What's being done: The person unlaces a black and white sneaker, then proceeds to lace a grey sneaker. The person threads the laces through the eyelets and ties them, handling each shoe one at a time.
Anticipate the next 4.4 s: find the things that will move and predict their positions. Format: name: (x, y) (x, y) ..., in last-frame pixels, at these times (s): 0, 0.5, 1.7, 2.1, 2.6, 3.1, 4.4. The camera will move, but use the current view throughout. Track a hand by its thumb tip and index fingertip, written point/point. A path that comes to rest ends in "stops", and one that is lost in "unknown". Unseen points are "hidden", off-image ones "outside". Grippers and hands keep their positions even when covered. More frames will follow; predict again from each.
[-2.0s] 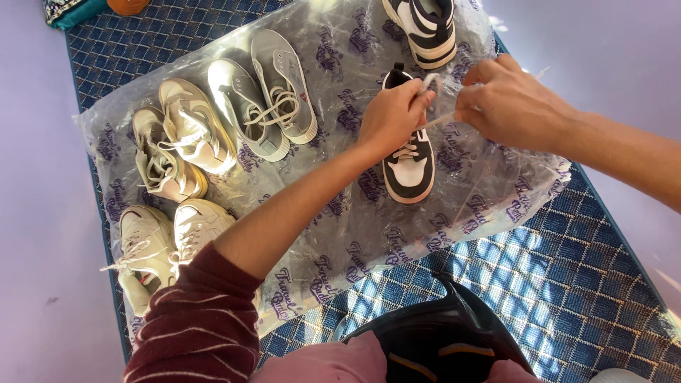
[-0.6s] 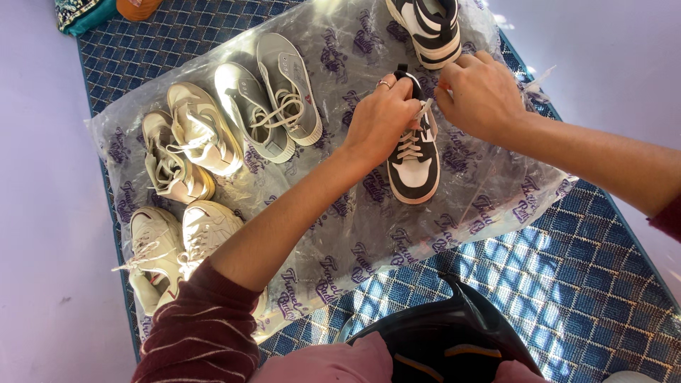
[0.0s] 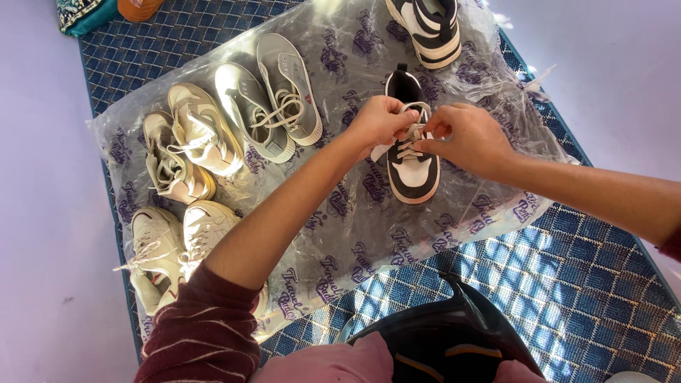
black and white sneaker: (412, 141) (412, 142) (414, 141) (414, 141) (414, 141) (415, 156) (411, 150)
flat white sneaker lace: (413, 133) (416, 129) (411, 138) (412, 139) (412, 137) (451, 110) (445, 111)
left hand: (418, 115)/(412, 122) (416, 108)/(411, 120) (397, 119)/(392, 127) (399, 120)/(394, 127) (394, 119)/(391, 124) (451, 106)/(455, 97) (427, 117)/(434, 117)
right hand: (420, 147)/(431, 132) (431, 139)/(442, 136) (429, 152)/(442, 139) (425, 147)/(438, 137) (432, 140)/(441, 135) (435, 129)/(436, 126) (454, 102)/(448, 95)

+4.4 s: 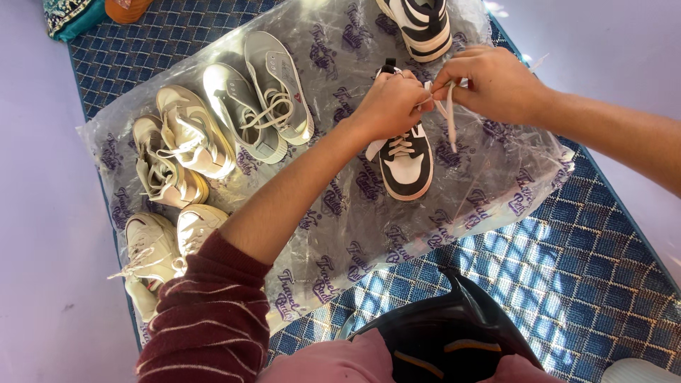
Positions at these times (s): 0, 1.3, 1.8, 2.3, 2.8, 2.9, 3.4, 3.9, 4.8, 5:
flat white sneaker lace: (436, 104) (407, 135) (407, 131) (408, 128) (416, 125) (417, 120) (423, 113) (426, 105) (406, 125) (401, 138)
left hand: (419, 111)/(426, 111) (414, 121)/(405, 118) (408, 111)/(402, 109) (406, 110)/(397, 109) (418, 110)/(411, 111) (426, 115)/(419, 120) (430, 127)/(415, 125) (413, 116)/(417, 106) (405, 129)/(398, 125) (407, 123)/(396, 125)
right hand: (445, 94)/(438, 88) (413, 129)/(423, 128) (422, 151)/(428, 156) (427, 166)/(435, 168) (437, 120)/(445, 106) (437, 110)/(448, 95) (432, 116)/(428, 99) (430, 114)/(431, 126) (433, 109)/(429, 104) (413, 144)/(425, 131)

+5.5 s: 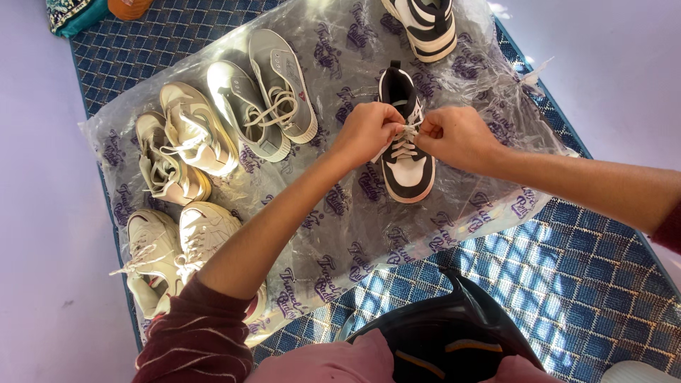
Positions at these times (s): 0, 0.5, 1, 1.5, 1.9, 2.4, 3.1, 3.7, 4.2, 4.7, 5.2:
black and white sneaker: (405, 140) (405, 138) (404, 141) (393, 111) (383, 57) (367, 35) (368, 21) stops
flat white sneaker lace: (405, 134) (404, 144) outside stops
grey canvas sneaker: (282, 85) (282, 85) (282, 85) (282, 85) (282, 85) (282, 85) (284, 89) (319, 97) (414, 160) (434, 158) (429, 153)
left hand: (401, 127)/(400, 127) (399, 124)/(402, 122) (391, 105)/(375, 104) (389, 62)/(400, 58) (373, 19)/(356, 21) (368, 40)/(357, 17) (278, 90)/(272, 90) (308, 96)/(306, 95) (391, 161)/(389, 151) (414, 166)/(409, 159) (430, 157)/(427, 144)
right hand: (421, 141)/(428, 140) (412, 178)/(422, 177) (436, 80)/(433, 77) (408, 80)/(426, 83) (400, 38)/(407, 51) (382, 26)/(389, 30) (343, 92)/(326, 62) (333, 100)/(346, 59) (443, 150)/(439, 127) (455, 154)/(439, 119) (451, 160)/(446, 144)

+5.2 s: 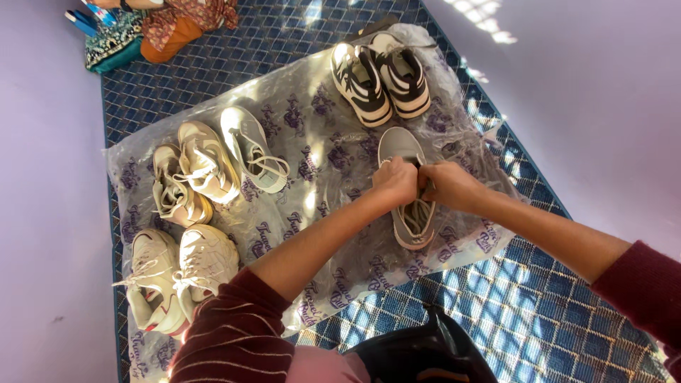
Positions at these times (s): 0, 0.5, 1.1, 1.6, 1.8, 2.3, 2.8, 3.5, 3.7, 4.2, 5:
long white shoelace: (416, 216) (425, 208) (419, 152) (440, 99) (444, 98) (437, 159) (462, 162) (453, 174) (454, 173) (451, 179) (456, 188)
left hand: (411, 195)/(409, 184) (426, 214)/(413, 191) (411, 146)/(406, 143) (360, 120)/(357, 127) (353, 114)/(350, 119) (412, 124)/(417, 118) (385, 125)/(385, 124) (404, 142)/(401, 138) (395, 141)/(395, 138) (407, 145)/(406, 142) (392, 174)/(385, 174)
right hand: (428, 198)/(425, 184) (433, 196)/(430, 189) (424, 151)/(428, 150) (512, 75)/(511, 77) (528, 74)/(529, 77) (429, 122)/(434, 105) (474, 119)/(475, 115) (443, 141)/(444, 151) (453, 144)/(457, 154) (435, 153)/(434, 149) (439, 147)/(447, 147)

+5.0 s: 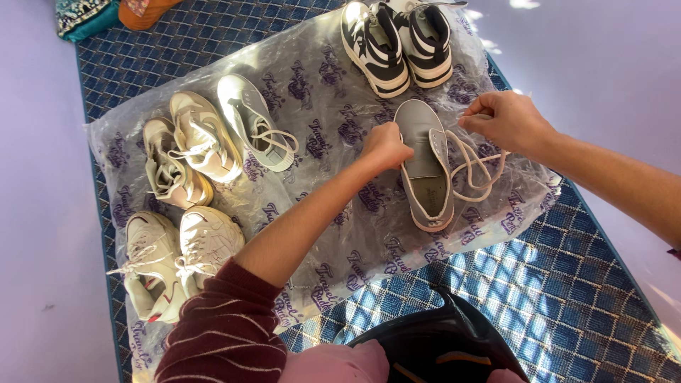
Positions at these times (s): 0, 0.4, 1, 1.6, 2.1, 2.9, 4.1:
grey canvas sneaker: (425, 165) (408, 176) stops
left hand: (406, 153)/(396, 154) (385, 154)/(387, 149) (419, 156)/(415, 151) (419, 156)/(417, 148) (417, 153)/(415, 148) (400, 134)/(395, 130) (390, 152)/(391, 148)
right hand: (463, 124)/(470, 124) (451, 143)/(456, 142) (438, 147)/(444, 150) (434, 151)/(441, 152) (433, 141)/(427, 138) (428, 146)/(427, 140) (415, 146)/(415, 140)

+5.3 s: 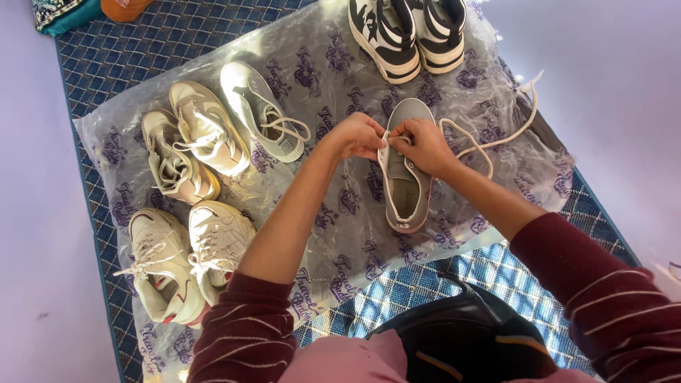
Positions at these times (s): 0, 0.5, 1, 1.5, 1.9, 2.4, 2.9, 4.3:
grey canvas sneaker: (409, 168) (402, 166) (405, 163) (404, 165) (403, 164) (411, 164) (399, 168) (398, 178)
left hand: (385, 142)/(387, 137) (378, 143)/(381, 137) (383, 138)/(384, 135) (384, 136)/(384, 136) (379, 133)/(379, 132) (353, 105)/(356, 107) (367, 105)/(367, 108) (379, 148)/(377, 143)
right hand: (392, 142)/(396, 136) (388, 142)/(391, 136) (391, 137)/(391, 132) (391, 136)/(391, 133) (405, 125)/(402, 119) (414, 130)/(399, 124) (405, 137)/(391, 129) (397, 146)/(391, 136)

